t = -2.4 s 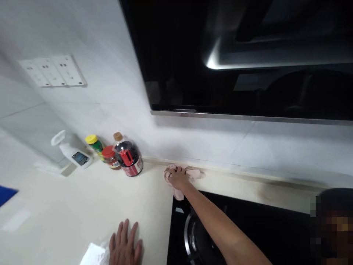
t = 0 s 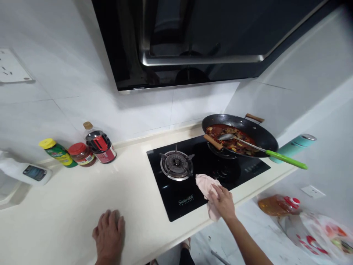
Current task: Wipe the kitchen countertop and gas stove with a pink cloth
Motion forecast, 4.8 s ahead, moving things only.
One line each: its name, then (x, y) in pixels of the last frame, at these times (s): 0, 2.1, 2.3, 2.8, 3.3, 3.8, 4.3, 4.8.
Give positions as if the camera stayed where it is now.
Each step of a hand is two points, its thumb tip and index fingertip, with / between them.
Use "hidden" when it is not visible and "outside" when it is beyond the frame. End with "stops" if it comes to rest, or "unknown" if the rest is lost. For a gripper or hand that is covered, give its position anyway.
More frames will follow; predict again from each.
pink cloth: (210, 191) (204, 189) (215, 196) (160, 226) (137, 227) (146, 217) (137, 168) (119, 188)
right hand: (212, 191)/(212, 186) (209, 194)/(205, 187) (215, 194)/(214, 188) (158, 234)/(155, 222) (150, 210)/(151, 203) (141, 215)/(147, 199) (133, 166)/(137, 157) (111, 189)/(109, 183)

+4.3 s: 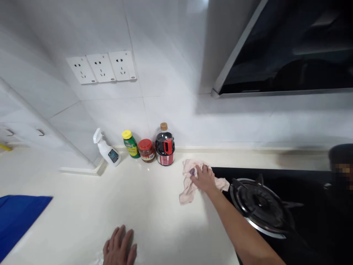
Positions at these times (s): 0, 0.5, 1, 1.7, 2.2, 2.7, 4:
pink cloth: (196, 180) (176, 196) (196, 199) (192, 261) outside outside outside
left hand: (132, 246)/(131, 232) (133, 249)/(132, 233) (134, 247)/(133, 232) (129, 247)/(130, 233) outside outside outside
right hand: (192, 176)/(197, 166) (168, 193)/(166, 185) (197, 198)/(192, 190) outside/(183, 248) outside outside outside

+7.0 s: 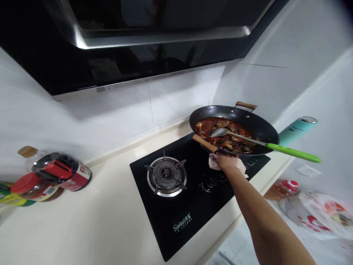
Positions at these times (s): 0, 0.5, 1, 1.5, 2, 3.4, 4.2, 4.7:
pink cloth: (225, 163) (204, 173) (186, 242) outside outside (110, 195) outside outside
right hand: (214, 157)/(218, 158) (192, 181)/(189, 180) (170, 250)/(163, 243) outside outside/(141, 247) (98, 203)/(107, 190) outside unknown

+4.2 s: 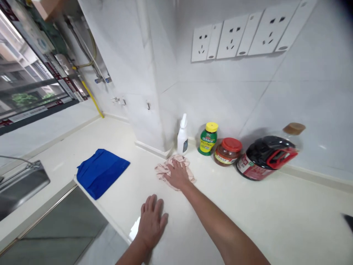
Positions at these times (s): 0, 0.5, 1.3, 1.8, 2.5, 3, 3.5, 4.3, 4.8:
pink cloth: (175, 172) (144, 218) (182, 202) (204, 193) outside outside outside (187, 262) outside
left hand: (163, 215)/(161, 200) (127, 227)/(125, 216) (134, 206)/(130, 199) (134, 205)/(130, 198) (137, 203)/(131, 196) (137, 202)/(131, 196) (149, 229)/(147, 208) outside outside
right hand: (164, 174)/(168, 165) (131, 256)/(130, 227) unknown

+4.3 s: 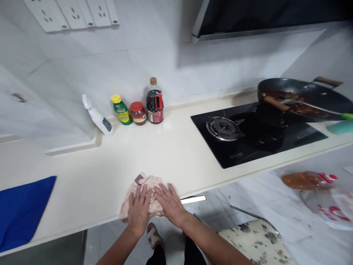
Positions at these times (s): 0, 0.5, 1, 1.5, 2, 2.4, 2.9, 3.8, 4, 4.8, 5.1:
pink cloth: (145, 197) (209, 177) (204, 179) (161, 197) (177, 194) (188, 199) (193, 197) (158, 166) (159, 164) (148, 148) (146, 141)
left hand: (153, 209)/(152, 189) (219, 185)/(219, 170) (212, 190)/(211, 178) (165, 211)/(166, 198) (179, 204)/(172, 190) (178, 193)/(178, 177) (160, 190)/(157, 187) (125, 153)/(127, 149) (139, 177)/(140, 172) (98, 146)/(101, 147) (70, 111)/(75, 111)
right hand: (159, 214)/(153, 195) (225, 186)/(218, 174) (218, 190)/(210, 181) (175, 202)/(167, 197) (206, 200)/(202, 196) (213, 202)/(210, 194) (217, 177)/(214, 177) (186, 148)/(183, 146) (188, 167)/(188, 167) (196, 131)/(195, 135) (210, 93)/(211, 88)

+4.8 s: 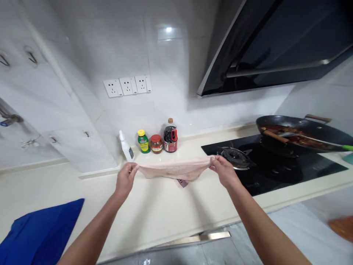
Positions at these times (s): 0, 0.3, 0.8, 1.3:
pink cloth: (174, 170) (177, 163) (179, 148) (181, 200)
left hand: (138, 167)/(137, 168) (133, 142)/(132, 142) (137, 148)/(136, 149) (151, 226)/(147, 236)
right hand: (212, 158)/(211, 161) (219, 132)/(219, 128) (221, 135)/(218, 134) unknown

